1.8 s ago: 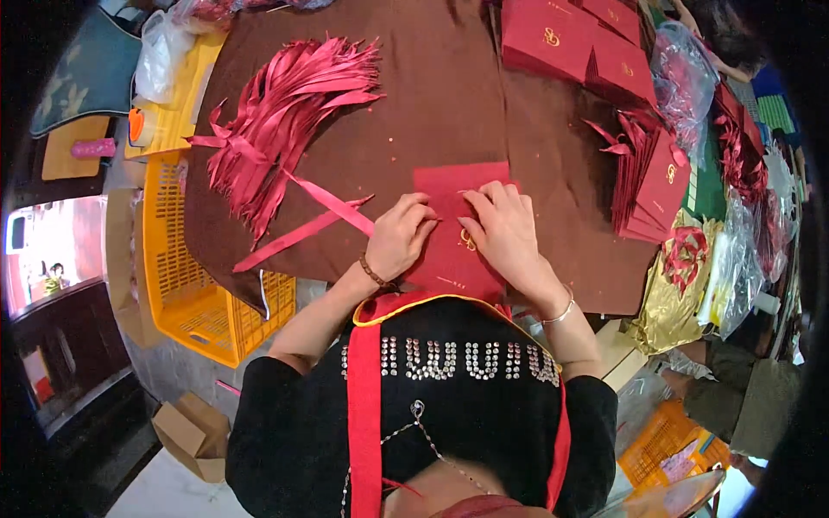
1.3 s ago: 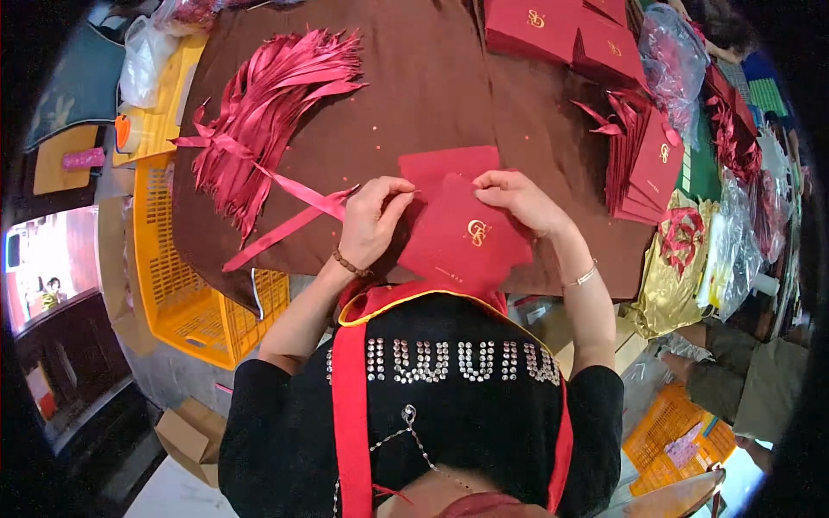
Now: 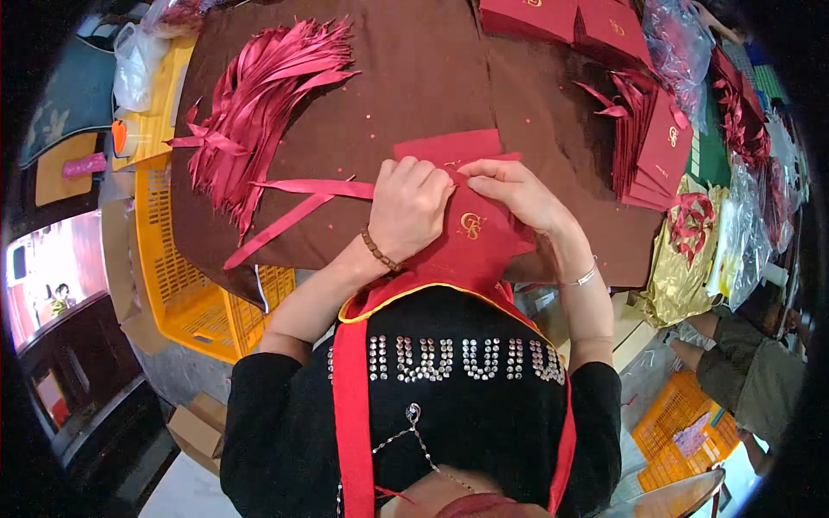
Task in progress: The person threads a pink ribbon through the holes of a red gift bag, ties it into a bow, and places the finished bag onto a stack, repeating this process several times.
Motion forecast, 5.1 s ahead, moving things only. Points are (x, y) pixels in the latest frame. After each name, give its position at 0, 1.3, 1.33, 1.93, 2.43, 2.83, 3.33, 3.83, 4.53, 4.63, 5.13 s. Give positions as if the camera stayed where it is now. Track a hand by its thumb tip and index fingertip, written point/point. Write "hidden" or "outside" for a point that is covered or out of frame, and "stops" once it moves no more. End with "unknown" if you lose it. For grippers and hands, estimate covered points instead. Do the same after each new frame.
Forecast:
red gift bag with gold logo: (466, 231) (446, 241) (446, 241) (443, 237) (452, 224) (448, 230) (447, 235) (454, 234) (462, 241) stops
pink satin ribbon: (330, 188) (376, 185) (377, 185) (390, 191) (414, 205) (407, 198) (471, 161) (441, 154) stops
left hand: (448, 191)/(442, 192) (442, 198)/(444, 204) (444, 197)/(443, 204) (446, 183)/(442, 181) (386, 166)/(402, 143) (366, 143)/(365, 135) (468, 194)/(473, 179) (467, 192)/(474, 181) (471, 208)/(470, 196) (472, 205)/(472, 193) (471, 210)/(467, 207)
right hand: (471, 183)/(457, 177) (453, 212)/(455, 193) (453, 210)/(456, 192) (454, 209)/(452, 193) (475, 194)/(473, 169) (490, 213)/(495, 184) (499, 214)/(507, 193) (500, 211)/(493, 214) stops

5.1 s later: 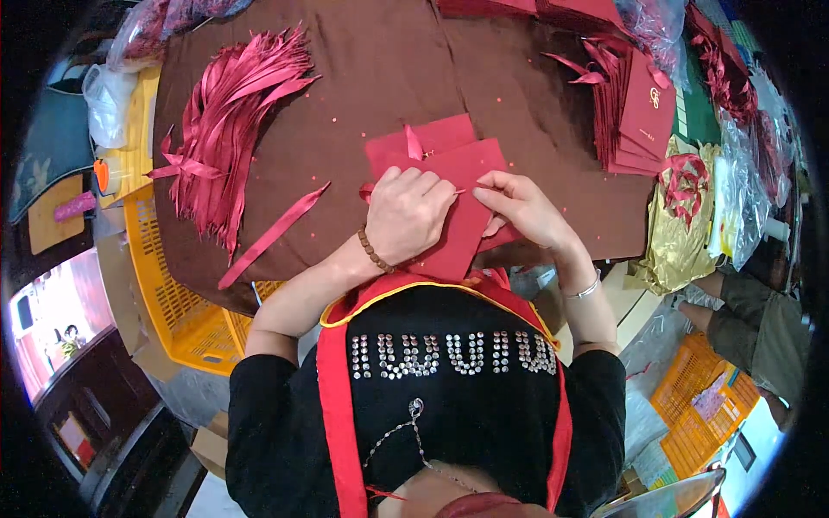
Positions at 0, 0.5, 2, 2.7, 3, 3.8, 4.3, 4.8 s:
red gift bag with gold logo: (449, 231) (452, 236) (377, 262) (376, 250) (364, 258) (458, 201) (422, 170) (452, 195)
red gift bag with gold logo: (479, 158) (479, 158) (479, 158) (479, 158) (479, 158) (443, 194) (442, 225) (445, 225)
pink satin ribbon: (413, 146) (414, 148) (407, 236) (411, 232) (400, 201) (431, 151) stops
pink satin ribbon: (273, 233) (273, 233) (273, 233) (273, 233) (273, 233) (273, 233) (259, 250) (296, 247)
left hand: (450, 198)/(445, 196) (456, 200)/(447, 201) (433, 189)/(438, 174) (402, 157)/(412, 148) (417, 98)/(427, 81) (396, 169)/(390, 145) (334, 185)/(322, 170) (407, 189)/(401, 184)
right hand: (478, 191)/(470, 196) (476, 197)/(472, 199) (443, 201)/(445, 189) (445, 217)/(451, 188) (435, 219)/(437, 192) (509, 195)/(501, 192) (458, 192)/(463, 170) (452, 181)/(449, 173)

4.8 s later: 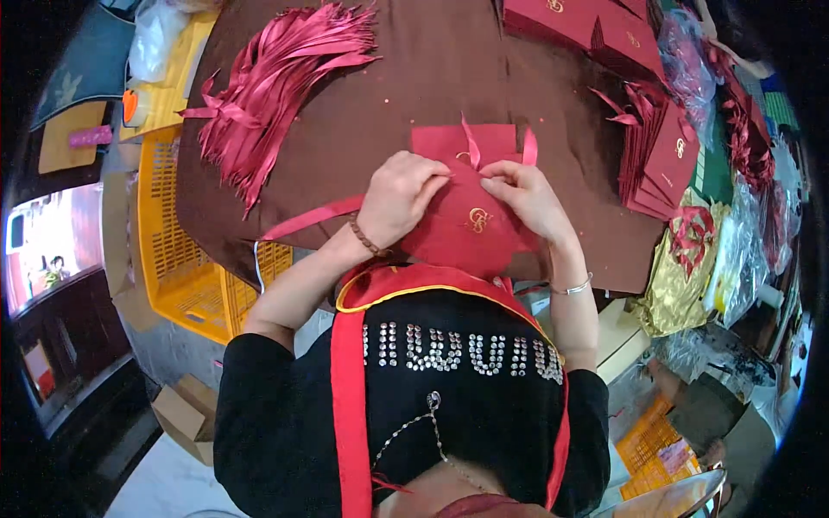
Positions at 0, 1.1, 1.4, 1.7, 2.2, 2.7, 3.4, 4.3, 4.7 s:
red gift bag with gold logo: (466, 227) (474, 234) (482, 245) (476, 245) (441, 239) (437, 239) (447, 235) (458, 234) (455, 228)
pink satin ribbon: (321, 214) (346, 211) (344, 214) (337, 222) (367, 208) (427, 220) (455, 146) (416, 206) (394, 183)
left hand: (444, 181)/(440, 175) (460, 195)/(459, 191) (472, 200)/(470, 195) (480, 198)/(487, 185) (446, 189)/(445, 190) (463, 123)/(455, 123) (445, 193)/(447, 183) (349, 233)/(348, 226) (324, 184)/(325, 169)
right hand: (485, 184)/(482, 177) (482, 190)/(477, 178) (486, 191)/(482, 183) (490, 193)/(485, 181) (441, 209)/(462, 188) (437, 229)/(446, 213) (475, 226)/(480, 192) (507, 229)/(511, 211) (504, 218)/(508, 202)

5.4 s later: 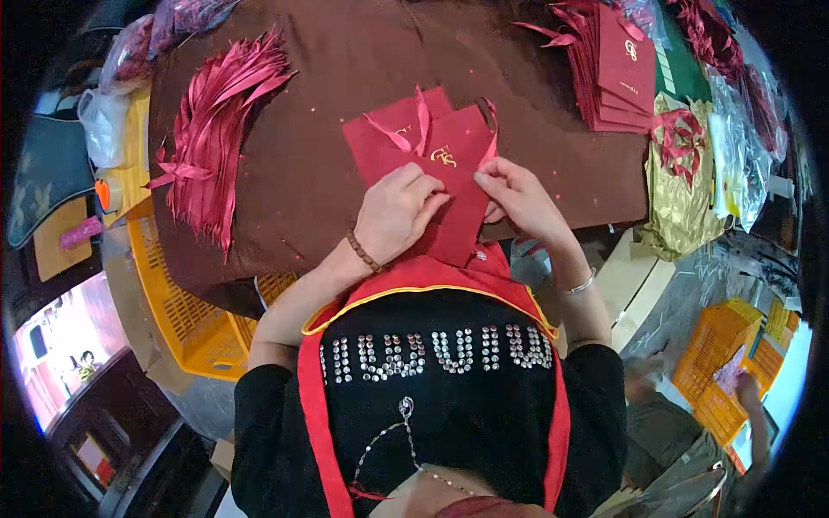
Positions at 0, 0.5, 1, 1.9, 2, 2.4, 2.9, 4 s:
red gift bag with gold logo: (447, 223) (457, 223) (465, 223) (449, 240) (451, 237) (408, 223) (399, 234) (392, 226)
pink satin ribbon: (417, 145) (417, 147) (396, 179) (400, 179) (394, 181) (421, 228) (412, 231) (414, 189)
left hand: (438, 197)/(434, 189) (454, 191)/(448, 186) (455, 189)/(450, 187) (466, 213)/(474, 196) (460, 205)/(469, 191) (441, 164)/(432, 164) (443, 187)/(441, 184) (405, 66)/(399, 72)
right hand: (478, 176)/(474, 179) (477, 183)/(476, 186) (478, 181)/(476, 187) (480, 197)/(477, 187) (479, 197)/(474, 186) (462, 201)/(458, 187) (457, 204)/(455, 190) (450, 200)/(447, 191)

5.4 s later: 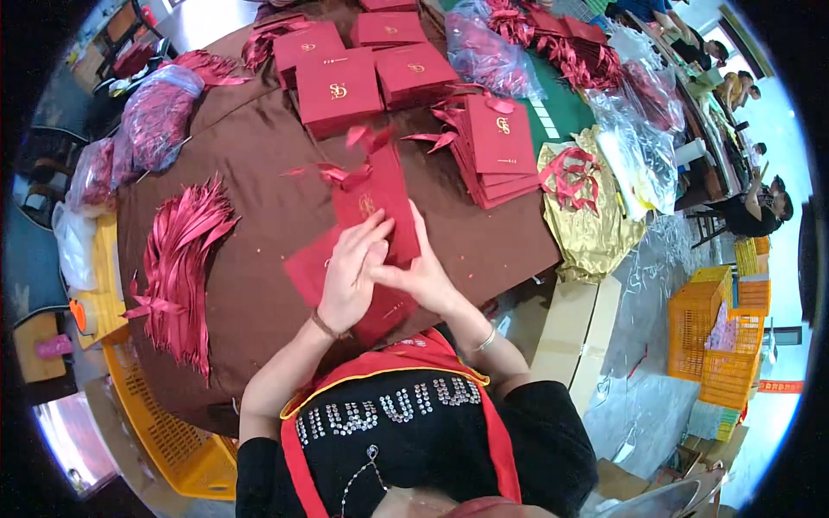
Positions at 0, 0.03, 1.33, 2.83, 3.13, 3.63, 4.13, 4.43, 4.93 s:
red gift bag with gold logo: (373, 218) (379, 213) (501, 128) stops
red gift bag with gold logo: (356, 287) (356, 287) (366, 285) (346, 313) (349, 314) (350, 318) (343, 329) (333, 327) (340, 333)
left hand: (376, 246)/(376, 217) (378, 245)/(381, 217) (272, 289)/(272, 280) (308, 293)/(308, 286) (319, 291)/(315, 288) (319, 296)/(315, 297) (325, 284)/(316, 281) (316, 266)/(318, 273) (330, 283)/(330, 281)
right hand: (373, 275)/(393, 206) (380, 258)/(398, 200) (380, 254)/(368, 223) (341, 274)/(340, 271) (341, 275)/(337, 271) (342, 277)/(337, 272) (342, 283)/(335, 273) (337, 289)/(327, 279) (331, 305)/(329, 284)

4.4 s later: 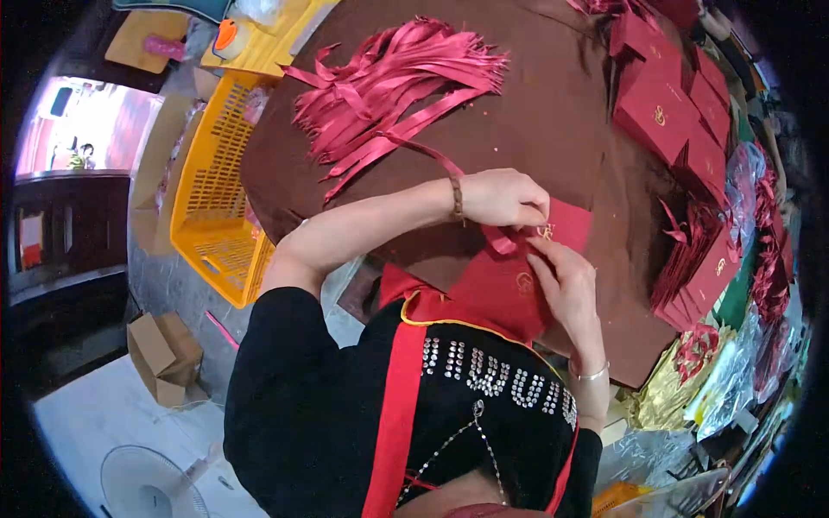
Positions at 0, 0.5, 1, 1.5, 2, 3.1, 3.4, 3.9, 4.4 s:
pink satin ribbon: (451, 168) (441, 167) (445, 153) (496, 238) (495, 216) (533, 206) (534, 205) (538, 209) (494, 222)
left hand: (539, 226)/(529, 228) (526, 244)/(523, 240) (522, 254)/(512, 253) (538, 183)/(537, 184) (493, 151)/(481, 135) (530, 245)/(536, 243) (526, 246)/(538, 238) (533, 245)/(537, 240) (531, 266)/(535, 261)
right hand: (535, 260)/(536, 243) (517, 266)/(532, 248) (516, 264)/(525, 249) (522, 263)/(531, 247) (520, 269)/(538, 238) (547, 282)/(558, 260) (547, 281)/(551, 258) (545, 283)/(542, 278) (548, 277)/(540, 270)

